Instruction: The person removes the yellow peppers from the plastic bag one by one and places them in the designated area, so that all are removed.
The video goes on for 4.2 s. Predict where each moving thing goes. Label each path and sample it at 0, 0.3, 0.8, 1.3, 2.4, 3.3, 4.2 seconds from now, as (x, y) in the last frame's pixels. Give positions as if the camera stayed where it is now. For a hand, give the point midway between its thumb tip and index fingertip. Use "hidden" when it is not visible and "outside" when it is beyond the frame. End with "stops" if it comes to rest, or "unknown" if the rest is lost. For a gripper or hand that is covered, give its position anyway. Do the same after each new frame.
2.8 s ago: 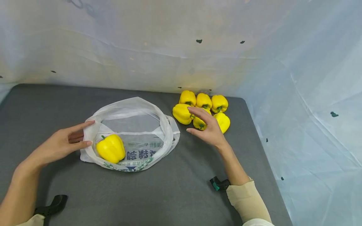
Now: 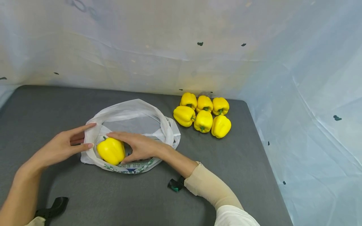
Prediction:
yellow bell pepper: (111, 151) (116, 145) (125, 137) (145, 127) (174, 128) (186, 137) (185, 138)
right hand: (110, 149) (115, 144) (125, 136) (145, 127) (175, 128) (187, 137) (188, 138)

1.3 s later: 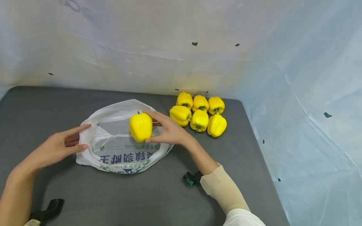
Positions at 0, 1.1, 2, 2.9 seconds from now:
yellow bell pepper: (141, 127) (170, 127) (183, 136) (181, 137)
right hand: (141, 127) (171, 127) (183, 136) (184, 137)

